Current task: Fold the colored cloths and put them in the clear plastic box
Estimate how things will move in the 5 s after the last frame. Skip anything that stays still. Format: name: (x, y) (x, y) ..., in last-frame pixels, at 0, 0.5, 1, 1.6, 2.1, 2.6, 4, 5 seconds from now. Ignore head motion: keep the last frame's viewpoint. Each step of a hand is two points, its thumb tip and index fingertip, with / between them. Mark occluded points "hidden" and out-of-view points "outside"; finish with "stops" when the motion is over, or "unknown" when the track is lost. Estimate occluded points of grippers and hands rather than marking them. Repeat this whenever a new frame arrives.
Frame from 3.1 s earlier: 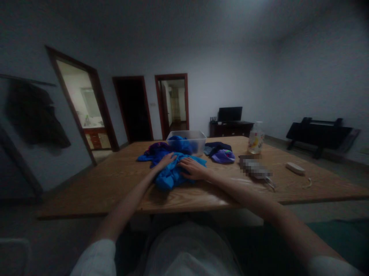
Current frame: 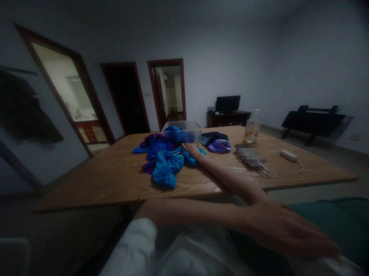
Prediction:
left hand: (312, 247)/(328, 246) (213, 157)/(214, 154) (183, 149)/(181, 142) stops

